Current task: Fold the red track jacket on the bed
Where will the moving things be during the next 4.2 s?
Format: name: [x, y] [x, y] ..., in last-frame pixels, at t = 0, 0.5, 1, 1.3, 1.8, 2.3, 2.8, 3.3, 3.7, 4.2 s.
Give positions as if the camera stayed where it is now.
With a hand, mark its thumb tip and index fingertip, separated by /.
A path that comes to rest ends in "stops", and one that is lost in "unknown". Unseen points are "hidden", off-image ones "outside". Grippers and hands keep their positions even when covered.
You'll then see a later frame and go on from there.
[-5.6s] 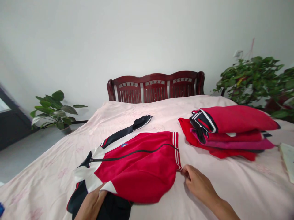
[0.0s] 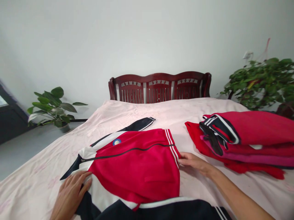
red, white and navy track jacket: [133, 171] [142, 177] [144, 179] [144, 181] [145, 183] [144, 189] [145, 176] [143, 179] [143, 177] [143, 159]
left hand: [90, 180]/[91, 172] [89, 197]/[96, 178] [110, 186]/[110, 169] [98, 196]/[101, 177] outside/[87, 208] [75, 218]/[86, 207] [82, 199]/[87, 193] [88, 210]/[96, 188] [91, 179]/[96, 178] [88, 159]/[90, 158]
right hand: [178, 160]/[176, 160] [194, 166]/[197, 167] [165, 164]/[164, 152] [182, 162]/[182, 152] unknown

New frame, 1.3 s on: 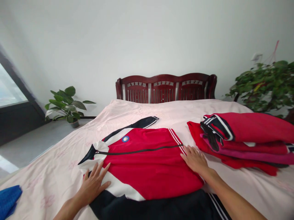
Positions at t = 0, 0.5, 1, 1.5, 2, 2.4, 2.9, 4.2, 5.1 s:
red, white and navy track jacket: [147, 170] [148, 171] [148, 172] [148, 164] [147, 165] [147, 162] [147, 150] [141, 153] [140, 157]
left hand: [109, 178]/[110, 164] [84, 203]/[101, 186] [92, 191]/[100, 184] [97, 178]/[100, 174] [102, 186]/[109, 170] [104, 162]/[107, 163] [100, 147]/[102, 147] [88, 167]/[94, 164] [94, 170]/[94, 167]

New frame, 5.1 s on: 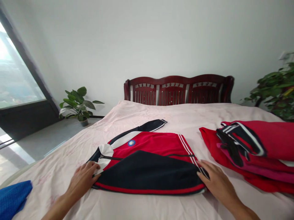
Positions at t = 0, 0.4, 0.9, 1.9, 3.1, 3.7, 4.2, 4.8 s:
red, white and navy track jacket: [147, 164] [147, 166] [148, 176] [144, 165] [148, 161] [148, 166] [146, 169] [146, 171]
left hand: [99, 173]/[99, 170] [94, 168]/[91, 161] [102, 163]/[101, 157] [127, 156]/[128, 151] [110, 141]/[114, 140] [109, 155]/[113, 156] [116, 148]/[115, 152] [113, 145]/[108, 152]
right hand: [197, 172]/[196, 164] [197, 169]/[194, 166] [193, 167]/[190, 155] [149, 133]/[143, 132] [184, 130]/[186, 129] [183, 146]/[177, 143] [184, 150]/[181, 150] [191, 148]/[191, 147]

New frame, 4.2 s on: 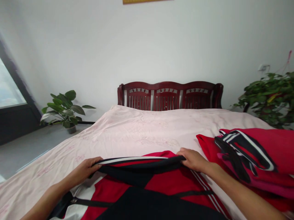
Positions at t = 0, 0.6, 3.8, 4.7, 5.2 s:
red, white and navy track jacket: [140, 191] [140, 195] [151, 190] [122, 183] [134, 196]
left hand: [103, 165]/[103, 169] [99, 161]/[93, 171] outside [124, 199]/[128, 196] unknown
right hand: [183, 163]/[180, 163] [192, 162]/[191, 160] [192, 166]/[190, 167] [145, 140]/[144, 139] unknown

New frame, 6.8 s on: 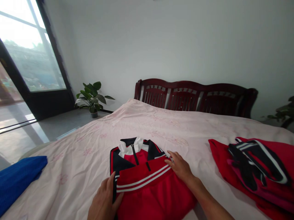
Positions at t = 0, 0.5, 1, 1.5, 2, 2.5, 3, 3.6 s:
red, white and navy track jacket: [148, 182] [145, 182] [148, 188] [144, 168] [140, 171] [142, 169] [142, 170] [139, 170]
right hand: [166, 159]/[166, 153] [190, 198]/[173, 187] [198, 188]/[181, 177] [152, 165]/[149, 154] [168, 161]/[166, 155] [171, 163]/[173, 166] [173, 159]/[174, 162] [164, 148]/[163, 148]

